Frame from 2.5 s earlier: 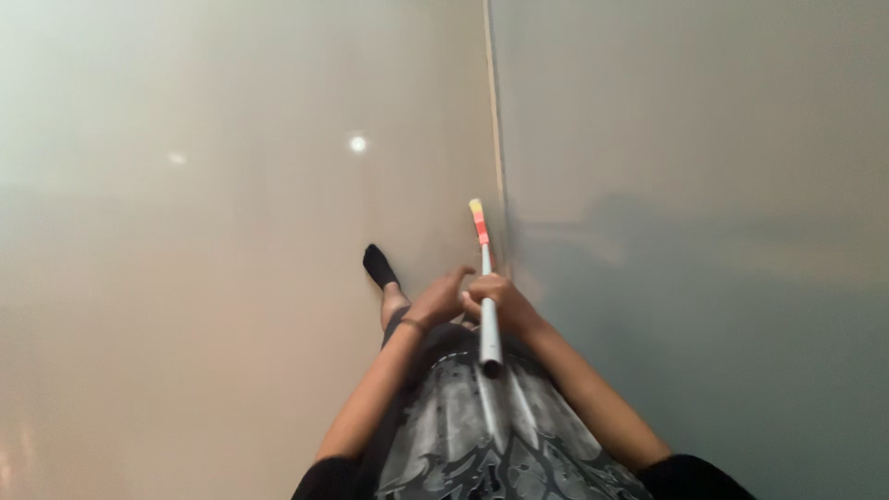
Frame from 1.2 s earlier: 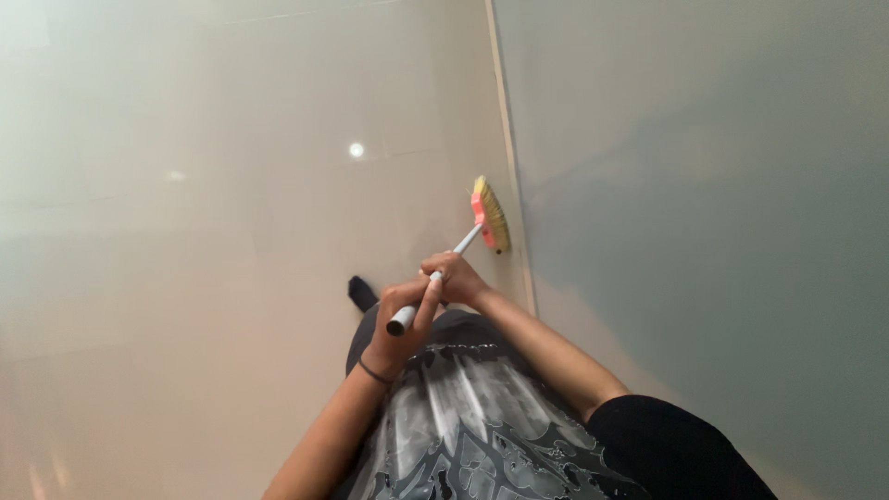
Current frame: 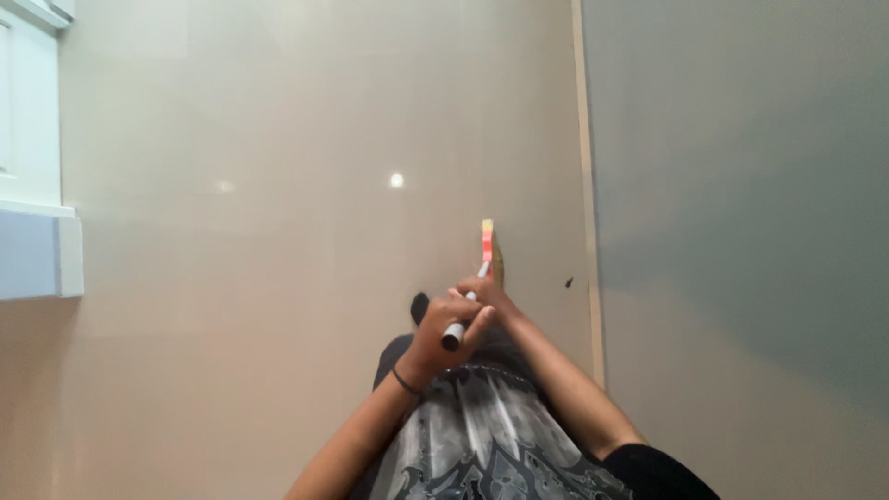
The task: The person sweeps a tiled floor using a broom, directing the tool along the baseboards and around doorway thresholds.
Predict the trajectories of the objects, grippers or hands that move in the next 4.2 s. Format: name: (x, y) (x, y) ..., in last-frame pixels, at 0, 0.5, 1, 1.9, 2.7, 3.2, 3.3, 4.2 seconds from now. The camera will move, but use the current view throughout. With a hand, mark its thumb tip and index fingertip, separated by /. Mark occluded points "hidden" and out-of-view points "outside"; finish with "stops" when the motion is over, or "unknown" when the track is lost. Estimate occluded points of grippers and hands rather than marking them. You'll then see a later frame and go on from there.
broom with pink head, yellow bristles and white handle: (483, 271) (493, 285) (483, 292) (382, 294) (436, 297) (346, 290) (323, 294) (328, 283)
left hand: (489, 311)/(479, 328) (466, 312)/(453, 327) (454, 324)/(453, 328) (461, 336)/(450, 349) (383, 314)/(390, 316) (341, 342)/(341, 354) (355, 347)/(348, 365) (267, 325)/(261, 351)
right hand: (450, 290)/(461, 296) (457, 296)/(464, 297) (453, 304)/(456, 303) (395, 312)/(395, 299) (397, 303)/(397, 302) (345, 318)/(351, 313) (332, 317)/(337, 309) (321, 308)/(325, 302)

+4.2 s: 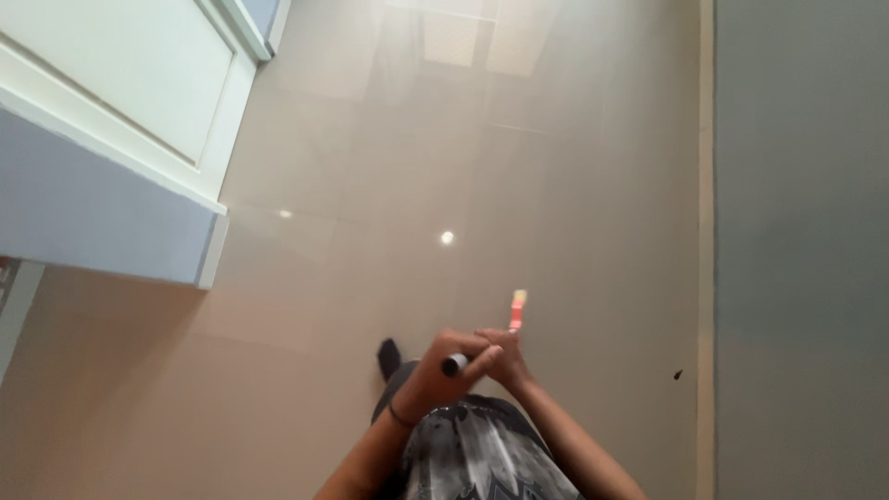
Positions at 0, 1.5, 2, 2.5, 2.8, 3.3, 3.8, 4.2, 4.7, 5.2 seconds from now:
broom with pink head, yellow bristles and white handle: (513, 328) (364, 325) (424, 312) (355, 333) (287, 319) (175, 311) (242, 309) (223, 316) (84, 282) (66, 287)
left hand: (497, 352)/(478, 373) (437, 378)/(418, 390) (382, 322)/(363, 338) (291, 333)/(278, 346) (221, 348)/(214, 362) (194, 356)/(183, 371) (135, 319)/(119, 331) (104, 327)/(101, 333) (32, 343)/(29, 351) (38, 336)/(32, 348)
right hand: (474, 347)/(478, 343) (374, 345)/(384, 334) (394, 332)/(396, 330) (336, 343)/(338, 343) (281, 331)/(297, 350) (195, 336)/(210, 340) (235, 321)/(249, 331) (217, 322)/(227, 333) (109, 306)/(132, 306) (103, 313)/(125, 308)

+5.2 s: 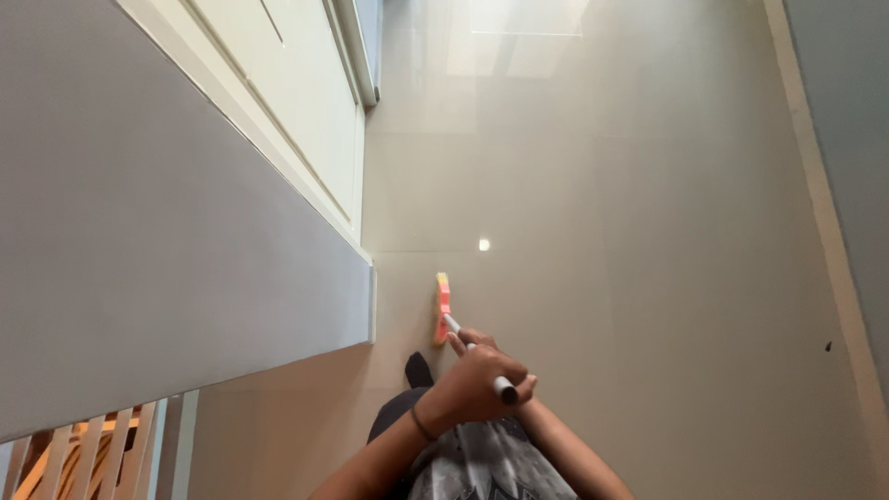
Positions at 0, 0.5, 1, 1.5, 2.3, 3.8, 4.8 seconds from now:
broom with pink head, yellow bristles and white handle: (456, 328) (486, 340) (440, 339) (403, 322) (463, 283) (537, 219) (545, 208)
left hand: (529, 380)/(513, 391) (439, 373)/(425, 383) (421, 387)/(414, 394) (464, 391)/(450, 390) (497, 299)/(484, 309) (553, 251)/(544, 256) (560, 246)/(556, 242)
right hand: (454, 345)/(462, 338) (442, 344)/(452, 356) (414, 346)/(424, 354) (400, 351)/(410, 327) (535, 340)/(557, 353) (557, 242)/(572, 253) (634, 217)/(646, 230)

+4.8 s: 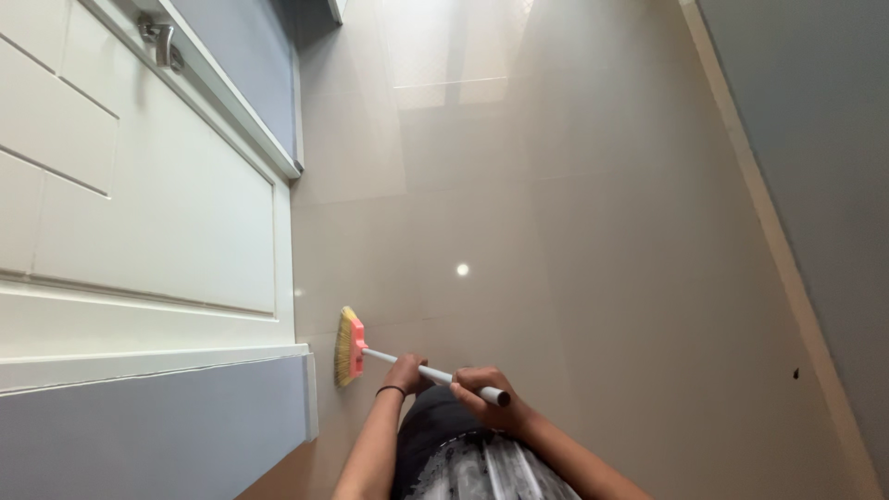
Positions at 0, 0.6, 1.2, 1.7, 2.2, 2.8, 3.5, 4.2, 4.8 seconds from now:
broom with pink head, yellow bristles and white handle: (389, 358) (480, 328) (575, 301) (545, 314) (545, 312) (645, 288) (610, 293) (760, 270) (777, 260)
left hand: (432, 379)/(428, 374) (505, 349)/(496, 355) (594, 322)/(585, 325) (565, 329)/(562, 330) (564, 336)/(559, 335) (641, 306)/(646, 310) (619, 304)/(608, 308) (742, 291)/(726, 296) (755, 272)/(743, 284)
right hand: (454, 387)/(471, 398) (496, 381)/(518, 388) (649, 329)/(669, 340) (652, 332)/(670, 346) (635, 349)/(653, 359) (691, 330)/(713, 333) (729, 310)/(745, 315) (799, 313)/(826, 315) outside

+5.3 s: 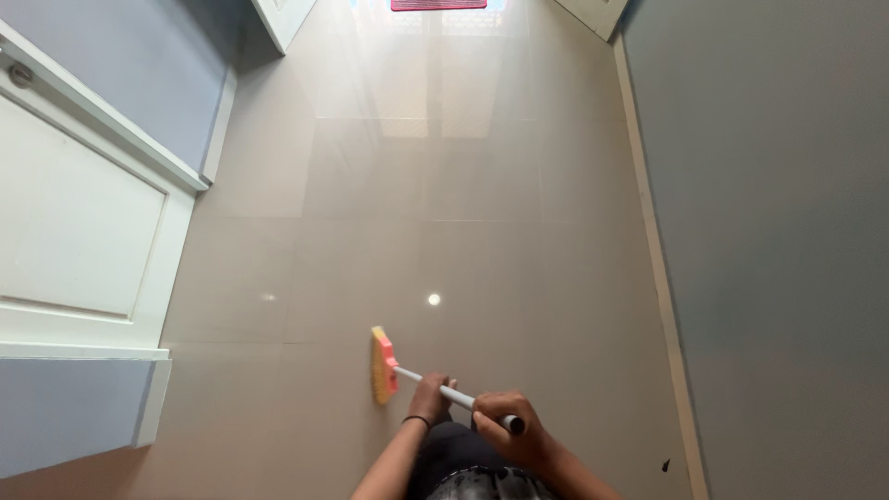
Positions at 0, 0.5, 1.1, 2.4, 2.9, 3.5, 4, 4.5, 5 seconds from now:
broom with pink head, yellow bristles and white handle: (415, 376) (513, 357) (557, 350) (504, 359) (626, 336) (633, 344) (559, 351) (632, 345) (684, 334)
left hand: (456, 382)/(448, 389) (533, 368)/(526, 373) (577, 355)/(569, 362) (530, 366)/(521, 372) (624, 356)/(619, 358) (648, 361)/(632, 373) (578, 367)/(567, 370) (647, 379)/(634, 383) (684, 370)/(669, 372)
right hand: (480, 419)/(491, 431) (518, 408)/(540, 419) (636, 377)/(642, 385) (586, 401)/(593, 403) (668, 398)/(686, 407) (718, 397)/(750, 405) (657, 384)/(669, 402) (707, 404)/(736, 421) (674, 399)/(703, 409)

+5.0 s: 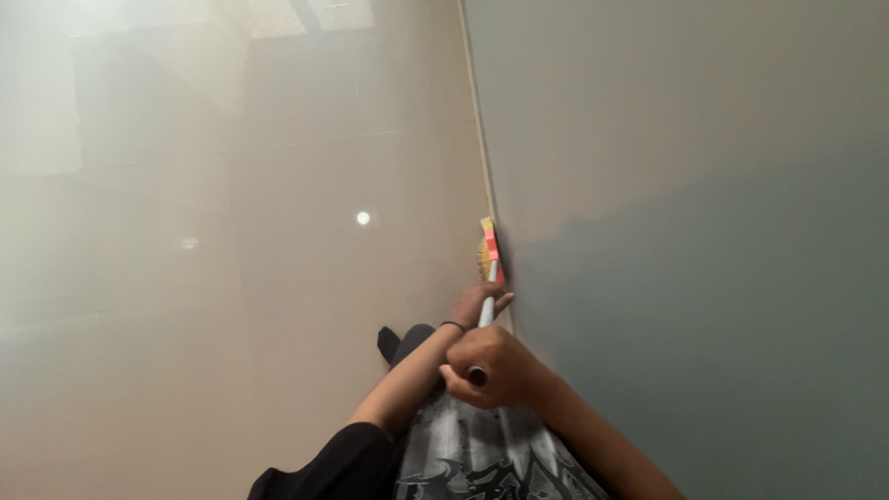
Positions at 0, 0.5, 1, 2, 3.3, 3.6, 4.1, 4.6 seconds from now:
broom with pink head, yellow bristles and white handle: (493, 275) (474, 291) (495, 271) (495, 269) (418, 259) (432, 262) (385, 245) (310, 251)
left hand: (512, 299)/(500, 301) (395, 371)/(401, 312) (451, 307)/(434, 314) (465, 271)/(456, 286) (423, 291)/(418, 312) (357, 265)/(358, 293) (336, 275)/(338, 291) (340, 285)/(335, 305)
right hand: (445, 373)/(476, 377) (436, 332)/(452, 334) (433, 290)/(442, 289) (446, 268)/(456, 274) (393, 285)/(400, 291) (379, 275)/(375, 278) (363, 268)/(372, 268) (322, 269)/(328, 269)

